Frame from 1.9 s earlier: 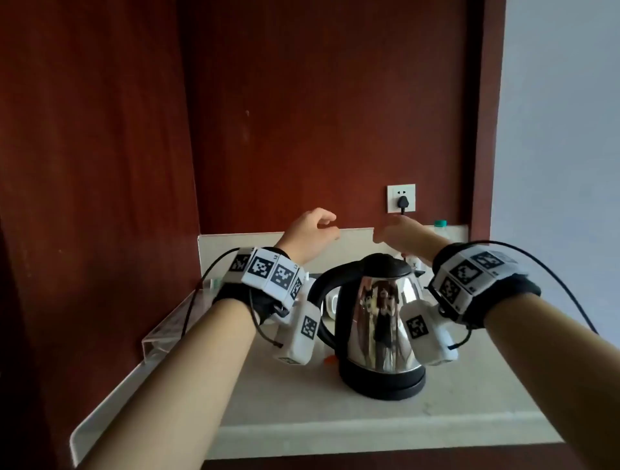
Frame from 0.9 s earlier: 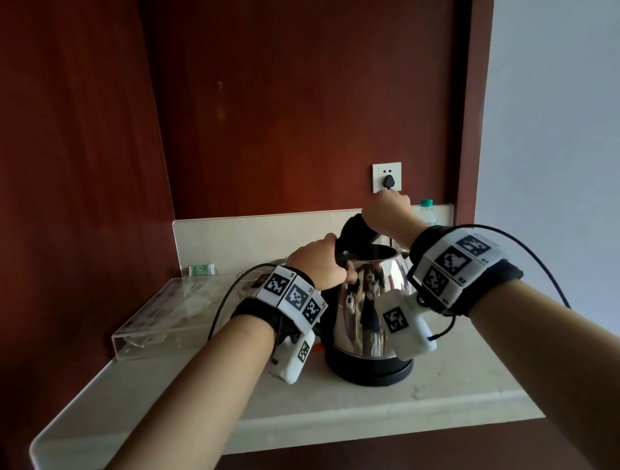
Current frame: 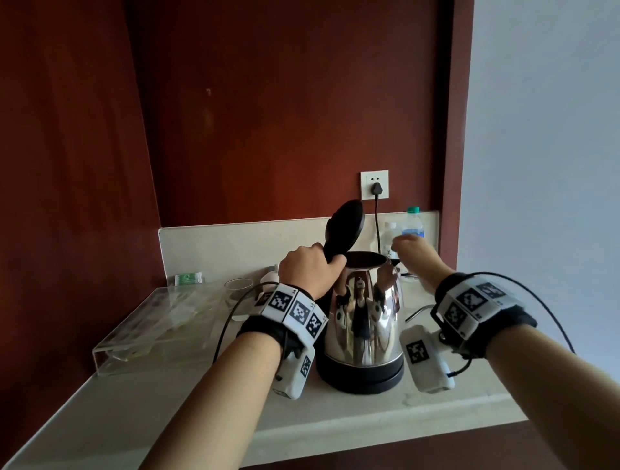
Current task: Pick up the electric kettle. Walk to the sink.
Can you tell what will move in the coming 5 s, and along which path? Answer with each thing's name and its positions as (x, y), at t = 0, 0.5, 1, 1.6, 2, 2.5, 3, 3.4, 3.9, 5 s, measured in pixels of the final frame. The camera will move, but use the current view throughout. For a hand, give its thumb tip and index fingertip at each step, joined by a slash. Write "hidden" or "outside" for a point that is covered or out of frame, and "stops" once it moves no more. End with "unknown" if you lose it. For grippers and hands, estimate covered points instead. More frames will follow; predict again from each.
stainless steel electric kettle: (360, 318) (358, 318) (356, 283) (211, 342) outside hidden hidden hidden hidden hidden
left hand: (337, 250)/(318, 258) (339, 251)/(318, 262) (329, 207)/(295, 203) (174, 232)/(112, 227) outside unknown
right hand: (397, 250)/(387, 254) (382, 260)/(375, 266) (379, 222)/(373, 230) (246, 241)/(241, 257) outside unknown

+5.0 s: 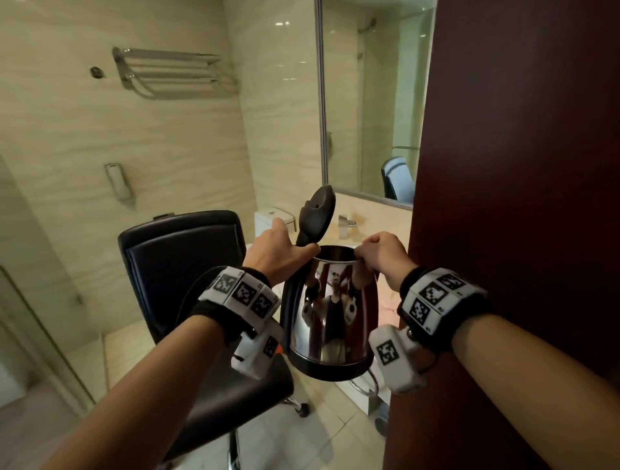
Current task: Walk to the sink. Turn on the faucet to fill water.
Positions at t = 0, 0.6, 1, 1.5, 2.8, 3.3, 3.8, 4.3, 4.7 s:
stainless steel electric kettle: (331, 310) (291, 272) (278, 251) (307, 241) (335, 249) (322, 246) (332, 245) (335, 241) (336, 241)
left hand: (316, 243)/(289, 239) (280, 226)/(263, 221) (275, 212)/(261, 207) (308, 210)/(297, 209) (336, 228)/(333, 226) (326, 227)/(325, 224) (336, 227)/(333, 223) stops
right hand: (355, 252)/(357, 250) (311, 233)/(311, 232) (302, 222)/(300, 220) (331, 218)/(331, 218) (346, 234)/(359, 236) (335, 233)/(328, 233) (345, 235)/(339, 236) (350, 221)/(354, 225) (353, 221)/(353, 226)

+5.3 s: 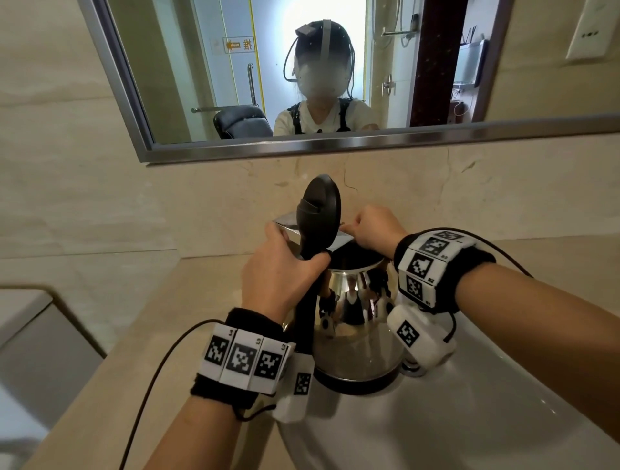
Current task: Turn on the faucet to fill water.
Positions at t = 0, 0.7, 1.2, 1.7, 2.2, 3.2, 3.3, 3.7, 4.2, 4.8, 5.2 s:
right hand: (338, 225)/(351, 239) (343, 226)/(351, 238) (344, 225)/(355, 236) (345, 225)/(354, 236) (350, 227)/(356, 238) (408, 272)/(388, 264) (407, 277)/(386, 268) (404, 301)/(387, 312) stops

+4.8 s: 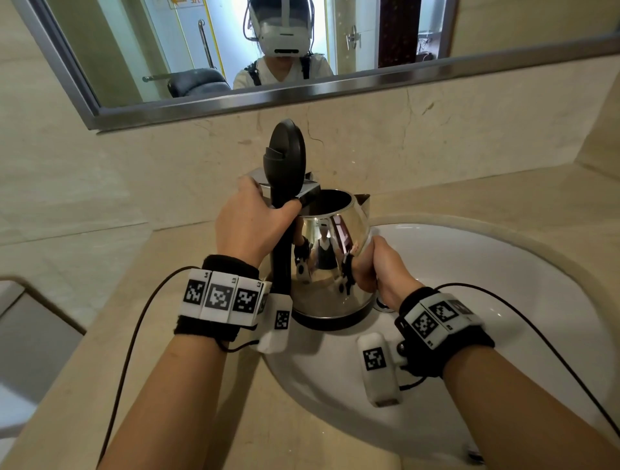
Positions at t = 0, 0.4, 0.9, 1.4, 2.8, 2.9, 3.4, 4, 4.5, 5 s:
left hand: (292, 196)/(264, 191) (293, 196)/(265, 192) (295, 196)/(269, 197) (297, 196)/(271, 200) (294, 196)/(273, 200) (294, 195)/(273, 200) (295, 196)/(275, 201) stops

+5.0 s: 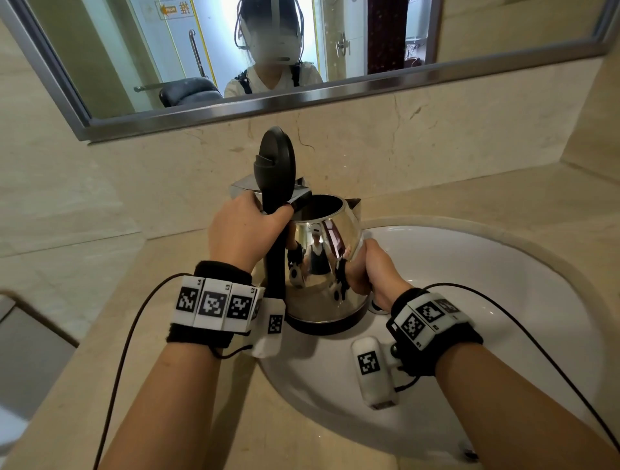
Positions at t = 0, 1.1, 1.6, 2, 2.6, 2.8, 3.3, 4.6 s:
right hand: (367, 242)/(354, 256) (369, 240)/(355, 255) (368, 240)/(354, 255) (369, 243)/(353, 255) (365, 248)/(356, 259) (364, 259)/(358, 266) (384, 247)/(363, 247) (362, 264)/(354, 259)

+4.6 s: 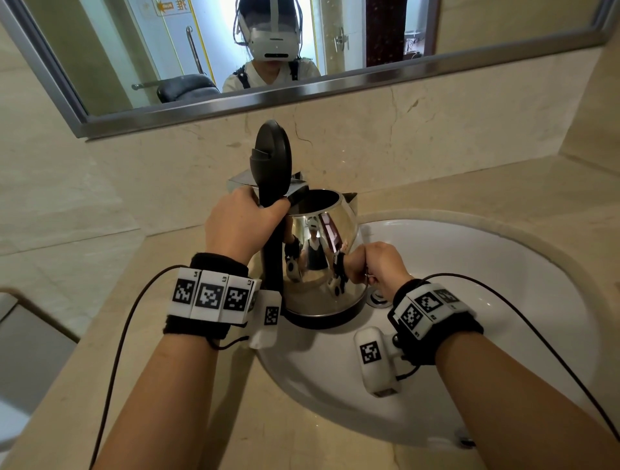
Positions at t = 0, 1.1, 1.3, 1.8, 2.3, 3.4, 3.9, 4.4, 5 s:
right hand: (360, 258)/(352, 253) (361, 253)/(354, 253) (364, 253)/(357, 251) (359, 257)/(354, 257) (362, 258)/(360, 261) (359, 260)/(355, 259) (361, 259)/(357, 257) (363, 260)/(360, 264) (363, 258)/(357, 257)

